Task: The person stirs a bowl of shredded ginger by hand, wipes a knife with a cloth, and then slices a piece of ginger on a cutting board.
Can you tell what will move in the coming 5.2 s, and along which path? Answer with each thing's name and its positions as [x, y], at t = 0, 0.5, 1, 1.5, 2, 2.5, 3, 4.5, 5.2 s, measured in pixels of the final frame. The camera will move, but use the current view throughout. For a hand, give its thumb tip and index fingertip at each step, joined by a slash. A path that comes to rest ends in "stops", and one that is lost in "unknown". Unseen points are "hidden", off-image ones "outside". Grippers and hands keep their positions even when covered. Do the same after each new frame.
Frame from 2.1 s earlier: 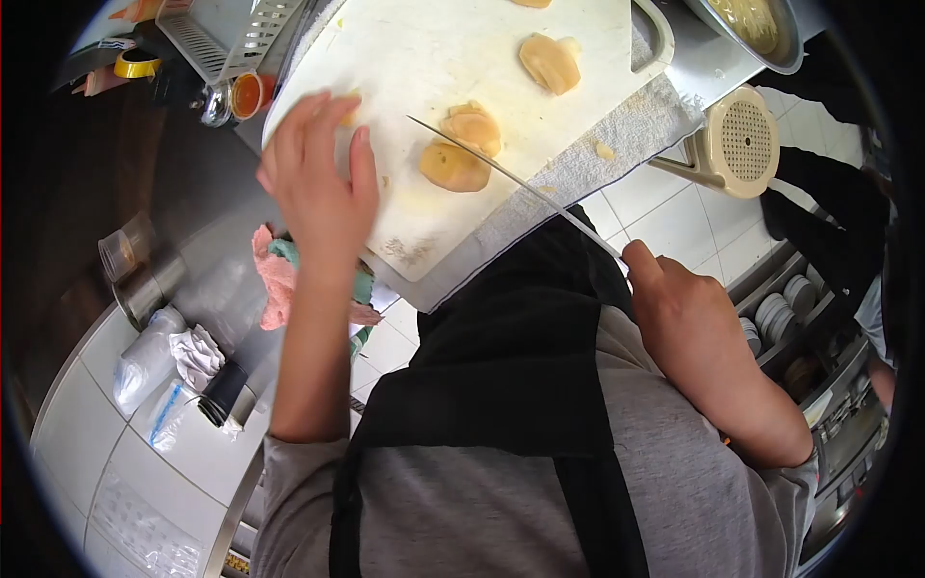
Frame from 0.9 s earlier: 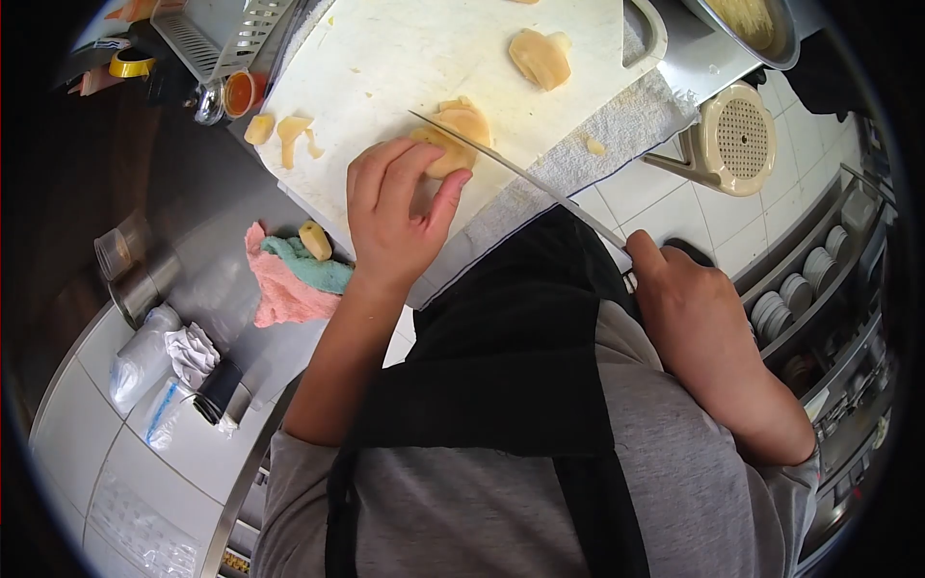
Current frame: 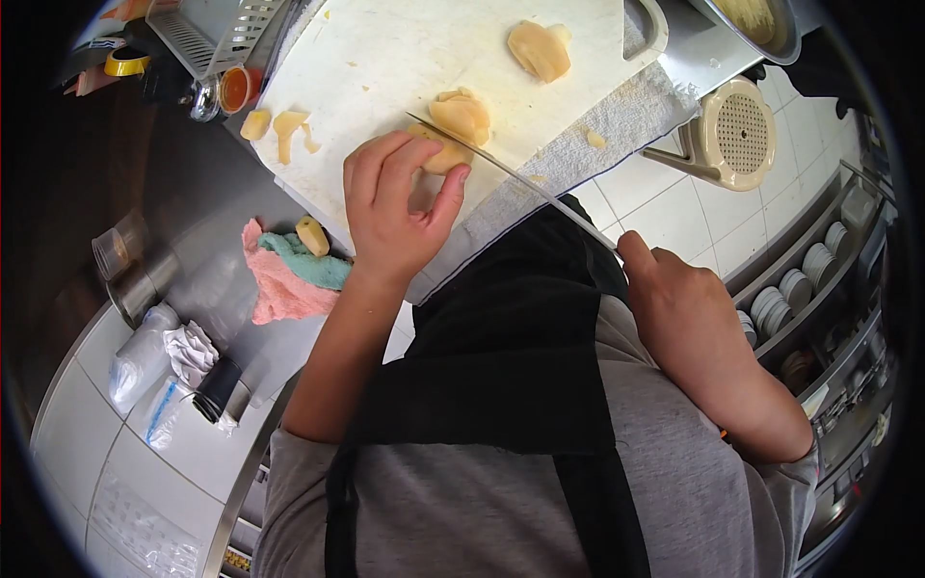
long kitchen knife: [529, 185] [531, 194] [526, 190] [505, 176] [463, 144] [466, 145] [501, 178] [464, 143] [496, 179]
left hand: [456, 169]/[437, 145] [458, 167]/[436, 144] [458, 167]/[434, 145] [455, 167]/[433, 144] [458, 166]/[437, 142] [447, 163]/[433, 132] [445, 162]/[437, 149] [441, 154]/[438, 120] [441, 167]/[436, 146]
right hand: [646, 277]/[639, 259] [654, 291]/[648, 277] [647, 282]/[640, 268] [628, 264]/[620, 249] [575, 218]/[572, 206] [574, 215]/[571, 204] [626, 264]/[623, 250] [579, 212]/[575, 198] [627, 272]/[620, 253]

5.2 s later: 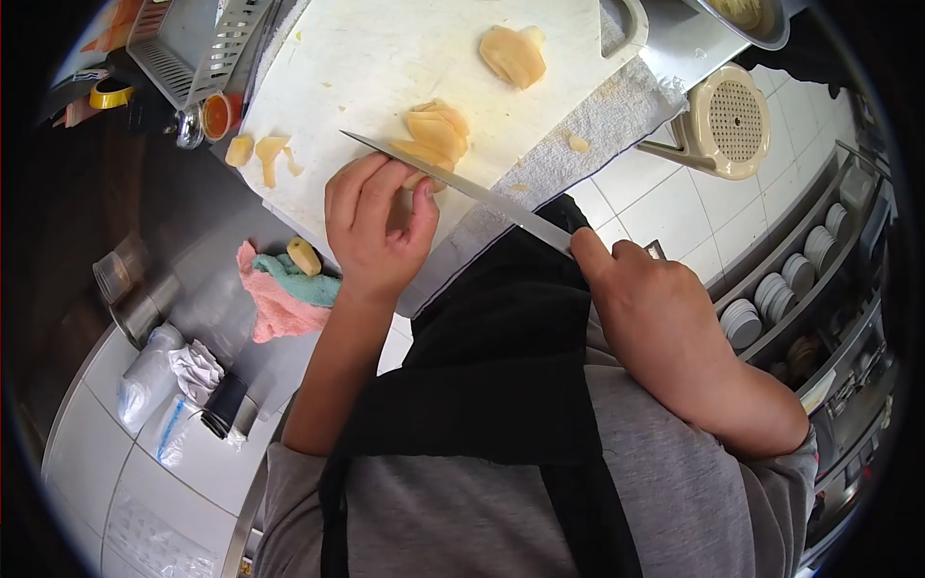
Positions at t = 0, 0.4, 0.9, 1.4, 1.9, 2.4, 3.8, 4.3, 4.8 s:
long kitchen knife: [477, 192] [440, 161] [442, 163] [459, 174] [451, 177] [470, 196] [450, 170] [441, 165] [474, 199]
left hand: [421, 184]/[413, 164] [420, 182]/[413, 164] [405, 158]/[412, 136] [410, 141]/[416, 137] [421, 185]/[413, 173] [420, 182]/[412, 169] [398, 154]/[398, 146] [400, 149]/[392, 136] [421, 187]/[410, 171]
right hand: [616, 279]/[607, 261] [566, 235]/[560, 218] [549, 226]/[549, 212] [577, 252]/[573, 238] [585, 264]/[573, 243] [601, 286]/[593, 266] [545, 233]/[546, 215] [547, 231]/[546, 215] [607, 294]/[596, 275]

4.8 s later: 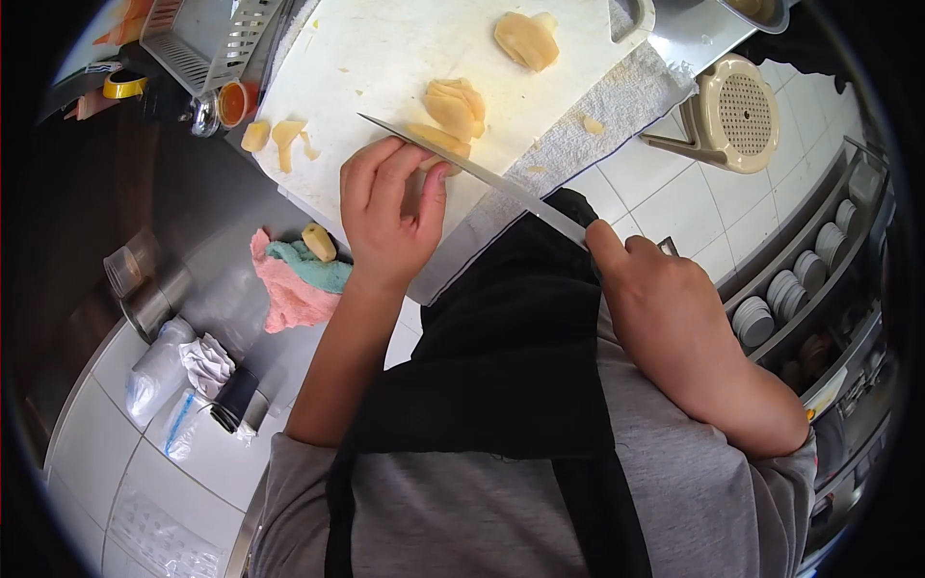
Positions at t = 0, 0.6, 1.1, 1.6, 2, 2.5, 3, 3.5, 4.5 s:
long kitchen knife: [491, 179] [456, 149] [450, 145] [458, 164] [474, 171] [438, 139] [444, 147] [451, 150] [441, 144]
left hand: [438, 168]/[428, 150] [434, 166]/[426, 149] [429, 151]/[428, 118] [431, 166]/[424, 152] [432, 167]/[426, 150] [428, 164]/[422, 149] [417, 146]/[423, 130] [408, 142]/[424, 134] [422, 172]/[421, 154]
right hand: [625, 273]/[615, 253] [575, 226]/[568, 210] [555, 208]/[554, 193] [587, 244]/[585, 233] [613, 260]/[599, 240] [550, 210]/[551, 200] stops

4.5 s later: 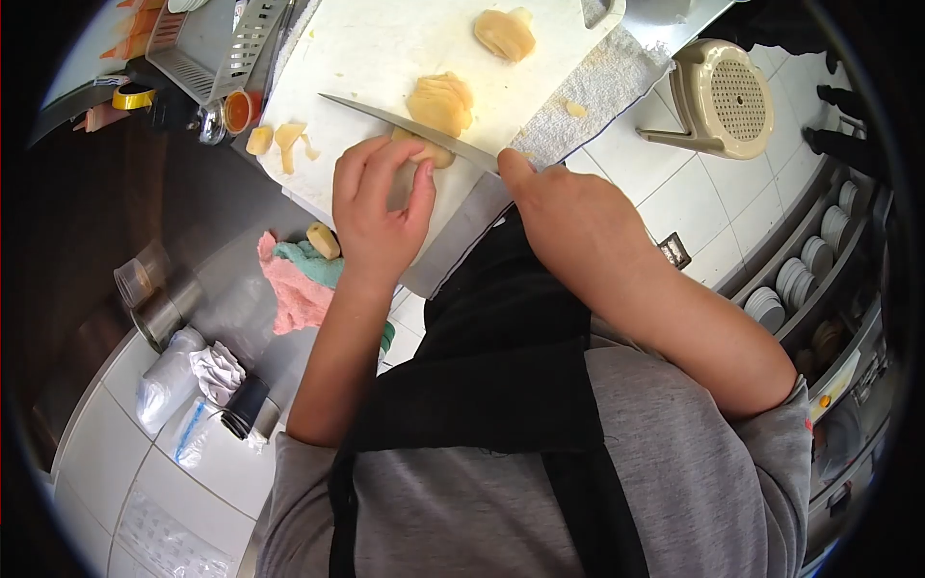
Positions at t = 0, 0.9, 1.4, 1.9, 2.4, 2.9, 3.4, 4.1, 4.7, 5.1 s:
long kitchen knife: [432, 136] [464, 163] [430, 136] [434, 139] [449, 153] [456, 160] [424, 136] [432, 142] [434, 143] [422, 142]
left hand: [415, 163]/[413, 145] [424, 163]/[416, 145] [419, 160]/[408, 130] [427, 145]/[424, 119] [423, 163]/[411, 143] [427, 163]/[414, 143] [425, 162]/[413, 144] [398, 141]/[398, 116] [399, 139]/[406, 121] [403, 146]/[421, 114]
right hand: [537, 195]/[536, 179] [594, 241]/[574, 213] [534, 195]/[534, 178] [535, 195]/[535, 179] [571, 218]/[567, 208] [584, 232]/[579, 219] [527, 195]/[526, 181] [525, 202]/[525, 183] stops

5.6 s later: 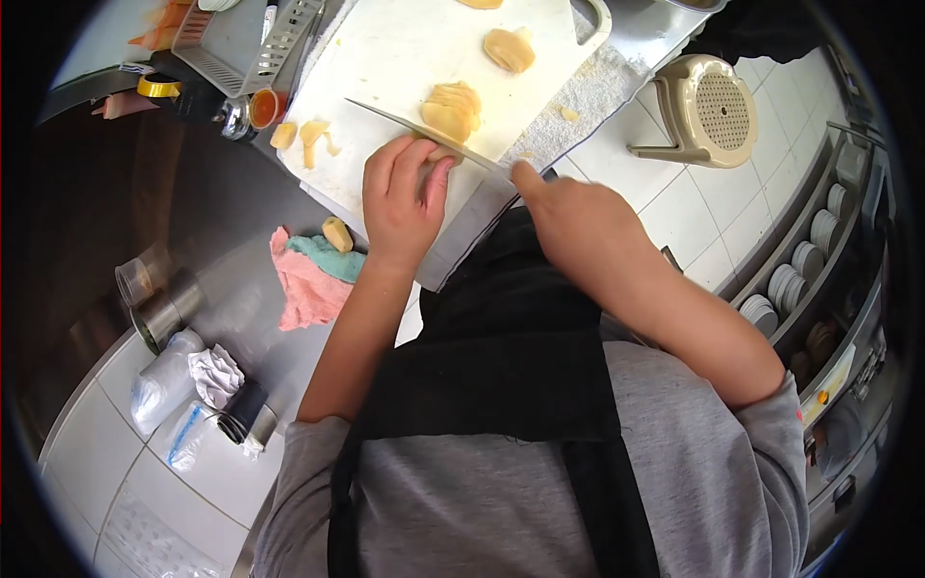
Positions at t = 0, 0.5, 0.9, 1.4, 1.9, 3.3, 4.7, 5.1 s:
long kitchen knife: [449, 144] [477, 167] [476, 165] [458, 145] [454, 143] [469, 143] [543, 122] [546, 131]
left hand: [444, 161]/[432, 144] [436, 162]/[426, 142] [440, 159]/[429, 143] [439, 159]/[429, 142] [398, 123]/[400, 107] [433, 158]/[425, 141] [429, 112]/[433, 106] [418, 117]/[430, 112]
right hand: [547, 205]/[542, 194] [588, 235]/[581, 222] [593, 237]/[578, 218] [548, 202]/[548, 197] [545, 198]/[544, 187] [580, 216]/[572, 202] [615, 219]/[622, 205] [617, 231]/[626, 218]

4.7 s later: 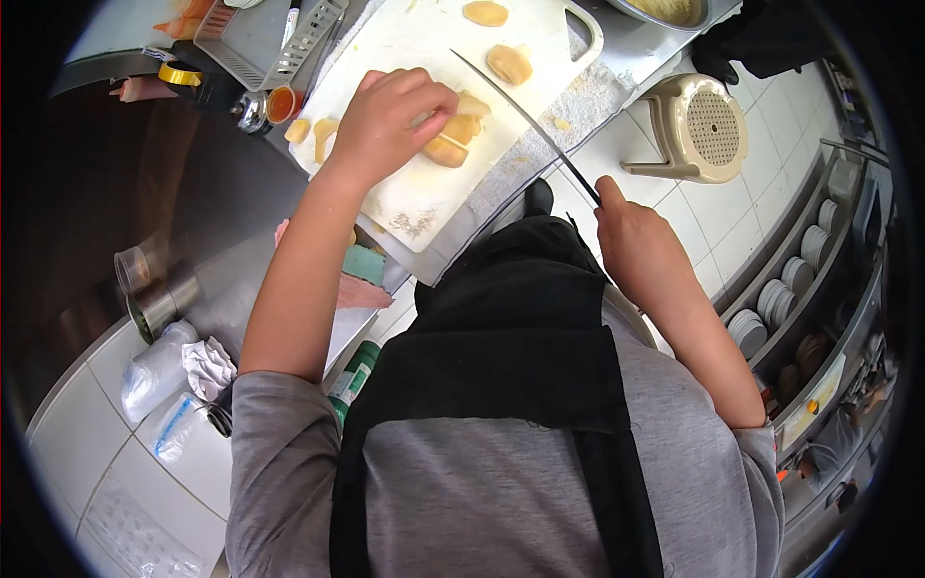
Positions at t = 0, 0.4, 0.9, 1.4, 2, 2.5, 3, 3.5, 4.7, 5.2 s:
long kitchen knife: [538, 130] [540, 137] [451, 130] [462, 157] [466, 159] [440, 138] [443, 145] [446, 146] [465, 159] [437, 136]
left hand: [436, 117]/[440, 111] [426, 121]/[437, 117] [442, 161]/[436, 147] [440, 165]/[433, 144] [440, 161]/[433, 144] [430, 151]/[428, 135] [423, 145]/[445, 133] [438, 149]/[453, 136] [439, 166]/[435, 147] [439, 165]/[437, 148]
right hand: [601, 219]/[608, 205] [603, 229]/[611, 218] [538, 199]/[537, 187] [554, 220]/[554, 214] [559, 223]/[547, 206] [518, 194]/[517, 184] [512, 201]/[514, 182] [513, 200]/[513, 184] [550, 223]/[546, 213] [516, 199]/[513, 190]

